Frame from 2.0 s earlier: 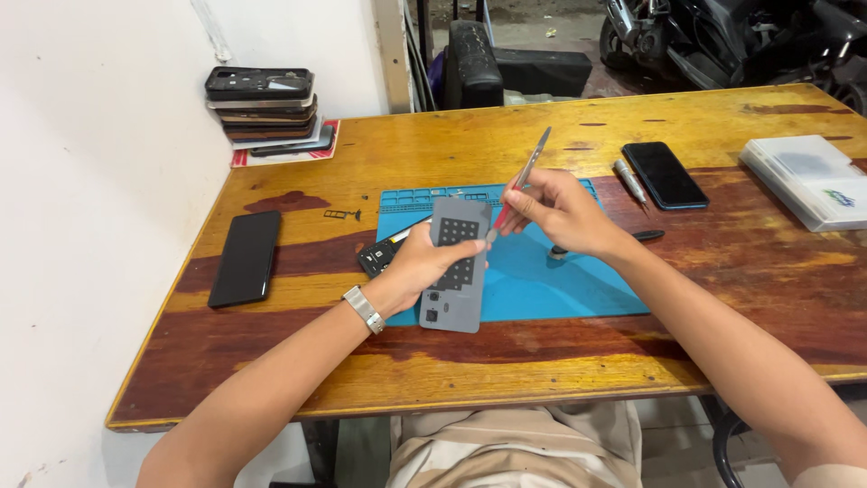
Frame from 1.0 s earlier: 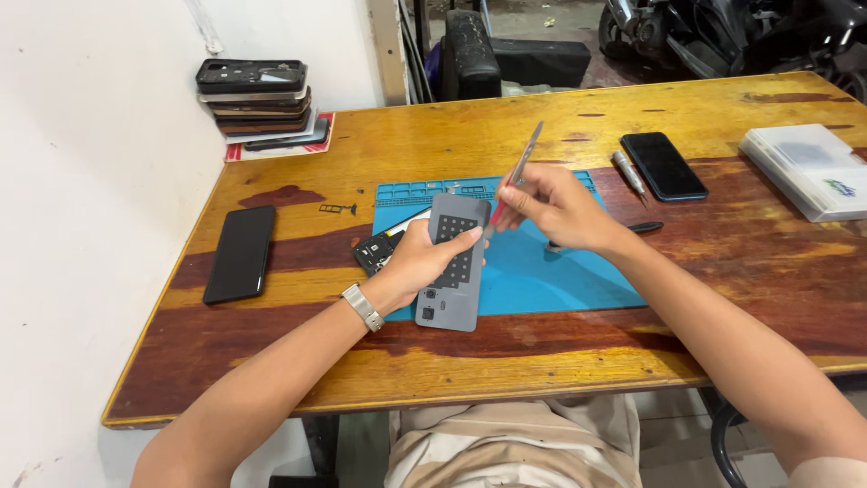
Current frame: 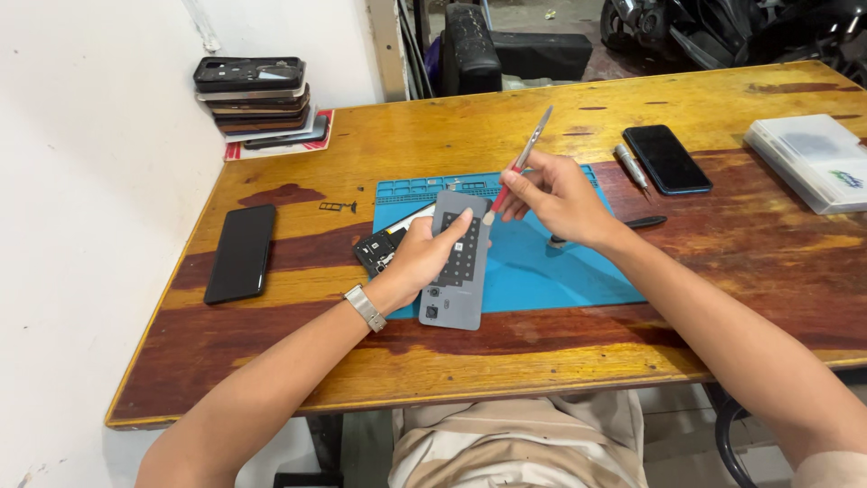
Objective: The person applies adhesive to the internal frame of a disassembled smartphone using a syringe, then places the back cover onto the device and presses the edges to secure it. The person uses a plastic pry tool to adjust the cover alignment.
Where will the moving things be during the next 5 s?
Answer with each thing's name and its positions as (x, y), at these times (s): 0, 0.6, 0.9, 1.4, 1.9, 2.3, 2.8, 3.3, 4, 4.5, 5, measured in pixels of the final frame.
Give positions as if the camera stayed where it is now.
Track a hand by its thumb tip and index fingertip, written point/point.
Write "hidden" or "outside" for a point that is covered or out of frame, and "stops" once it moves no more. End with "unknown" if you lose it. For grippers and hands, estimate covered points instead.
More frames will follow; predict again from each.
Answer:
phone back cover: (454, 260) (453, 251) (450, 248) (438, 236) stops
red-handled metal scraper knife: (520, 164) (485, 221) (487, 230) (494, 223) (487, 233) (491, 222) (490, 225) (487, 228) (486, 226) (488, 226) (479, 238)
left hand: (469, 214)/(480, 229) (462, 205)/(472, 229) (450, 198)/(465, 207) (458, 205)/(469, 192) (459, 204)/(470, 191) (458, 204)/(470, 193) (460, 204)/(472, 193) (460, 204)/(471, 192) (459, 206)/(471, 195) (461, 205)/(472, 194) (450, 197)/(472, 194)
right hand: (507, 179)/(501, 185) (481, 240)/(478, 243) (478, 250)/(480, 254) (485, 244)/(480, 250) (481, 255)/(480, 257) (480, 247)/(477, 248) (481, 246)/(479, 246) (480, 250)/(481, 252) (479, 249)/(478, 248) (482, 246)/(477, 243) (473, 262)/(476, 263)

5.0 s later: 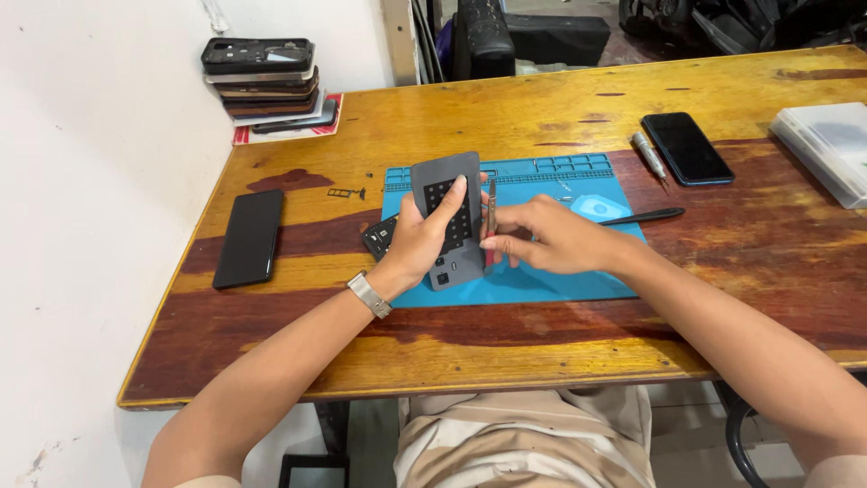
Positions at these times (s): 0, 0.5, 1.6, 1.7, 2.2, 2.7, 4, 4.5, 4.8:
red-handled metal scraper knife: (490, 224) (482, 247) (480, 257) (474, 263) (467, 266) (474, 248) (479, 229) (476, 234) (476, 236)
left hand: (461, 181)/(484, 178) (444, 172)/(476, 177) (439, 170)/(475, 176) (436, 169)/(475, 177) (426, 168)/(476, 175) (421, 169)/(477, 176) stops
right hand: (484, 248)/(486, 249) (474, 273)/(469, 275) (470, 278)/(463, 276) (467, 284)/(457, 278) (460, 285)/(453, 276) (462, 264)/(455, 262) (464, 247)/(456, 248) stops

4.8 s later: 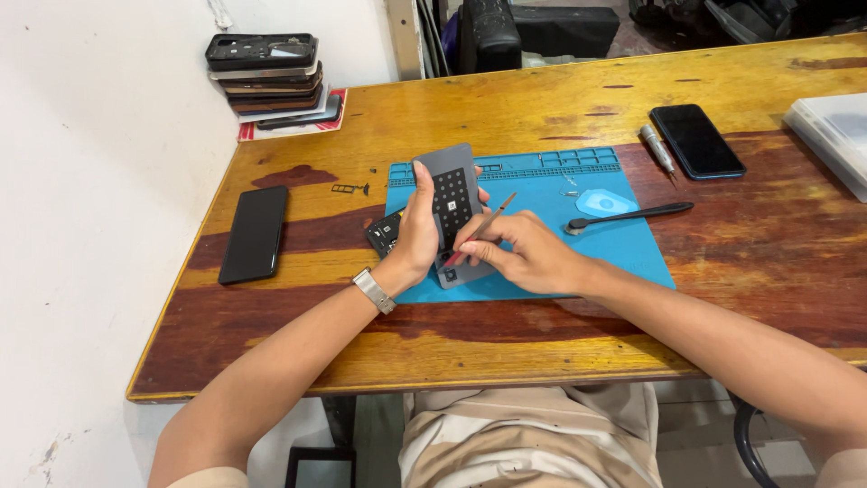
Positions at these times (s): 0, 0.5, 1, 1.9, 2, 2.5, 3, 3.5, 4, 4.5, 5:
phone back cover: (452, 216) (449, 217) (448, 217) (451, 217) (457, 215) (489, 202) (503, 250) (487, 285) stops
red-handled metal scraper knife: (477, 232) (479, 226) (479, 229) (497, 200) (512, 185) (553, 149) (574, 123) (525, 154) (531, 232) (526, 251) (510, 252)
left hand: (415, 163)/(478, 172) (409, 163)/(474, 172) (408, 161)/(474, 172) (396, 160)/(482, 172) (395, 165)/(480, 173) (459, 185)/(510, 189) (499, 258)/(494, 233) (472, 287)/(474, 254) (482, 288)/(454, 240) (484, 309)/(441, 263) (484, 312)/(446, 259)
right hand: (465, 247)/(456, 249) (464, 243)/(458, 247) (466, 245)/(458, 250) (480, 214)/(470, 217) (492, 199)/(483, 200) (528, 158)/(521, 161) (550, 134)/(537, 130) (521, 187)/(505, 165) (529, 232)/(543, 243) (525, 251)/(543, 252) (508, 251)/(519, 251)

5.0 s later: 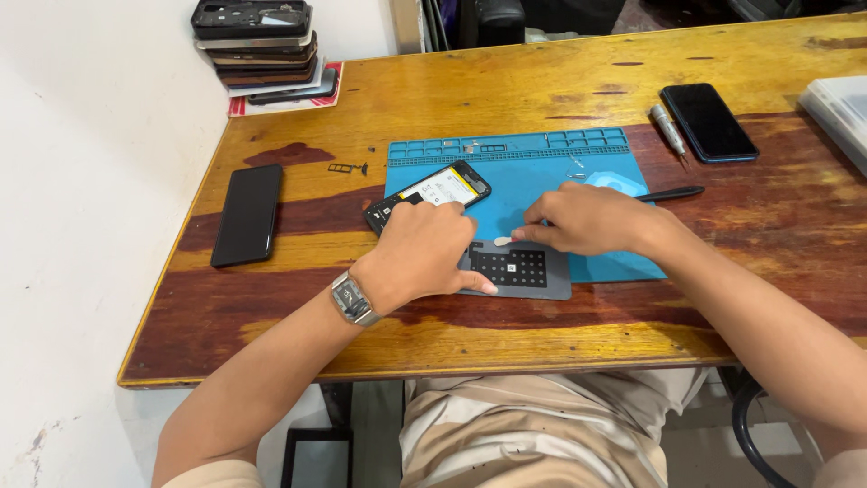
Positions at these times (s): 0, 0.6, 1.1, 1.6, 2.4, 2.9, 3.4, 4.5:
left hand: (490, 299)/(452, 244) (493, 296)/(462, 230) (495, 296)/(458, 256) (489, 299)/(456, 264) (485, 301)/(460, 271) stops

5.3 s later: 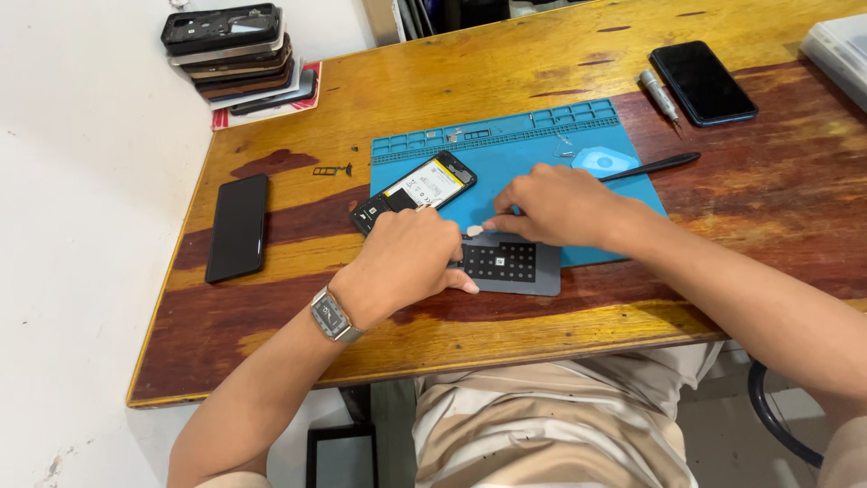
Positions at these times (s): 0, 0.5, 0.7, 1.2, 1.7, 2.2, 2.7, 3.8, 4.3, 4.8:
red-handled metal scraper knife: (489, 226) (529, 231) (529, 230) (550, 226) (577, 234) (580, 229) (560, 235) (540, 272) (539, 272) (536, 282)
left hand: (470, 295)/(447, 268) (473, 294)/(448, 264) (473, 294)/(448, 264) (474, 295)/(451, 265) (475, 294)/(454, 260) (475, 294)/(453, 261) (481, 299)/(446, 258) (506, 301)/(516, 263) stops
right hand: (492, 231)/(504, 223) (532, 233)/(563, 227) (533, 232)/(571, 228) (555, 231)/(598, 223) (584, 239)/(624, 221) (585, 233)/(632, 217) (567, 242)/(618, 216) (543, 276)/(584, 254) (539, 276)/(578, 252) (535, 283)/(577, 259)

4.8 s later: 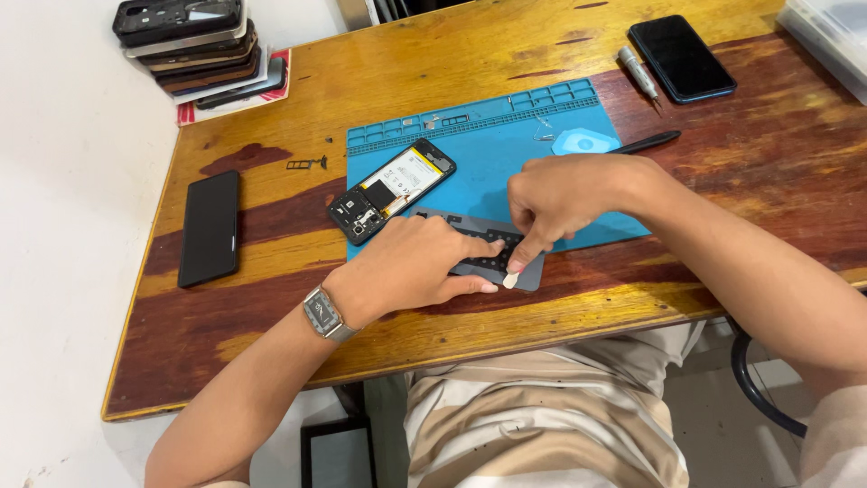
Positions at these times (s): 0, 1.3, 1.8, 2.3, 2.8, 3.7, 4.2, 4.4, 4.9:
phone back cover: (474, 249) (449, 220) (474, 165) (472, 148) (452, 113) (432, 105) (408, 106) (401, 116) (428, 141)
red-handled metal scraper knife: (519, 270) (518, 157) (555, 88) (559, 77) (553, 93) (525, 124) (512, 166) (503, 170) hidden
left hand: (490, 293)/(496, 253) (464, 196)/(443, 197) (430, 167)/(416, 167) (446, 206)/(412, 119) (394, 122)/(392, 209) (384, 114)/(381, 117) (328, 95)/(344, 124) (347, 122)/(361, 130) (362, 140)/(376, 157)
right hand: (518, 272)/(559, 244) (489, 188)/(508, 183) (515, 102)/(522, 117) (525, 86)/(541, 112) (518, 123)/(533, 129) (478, 151)/(493, 150) (492, 196)/(504, 167) (492, 200)/(499, 168) (463, 194)/(467, 111)

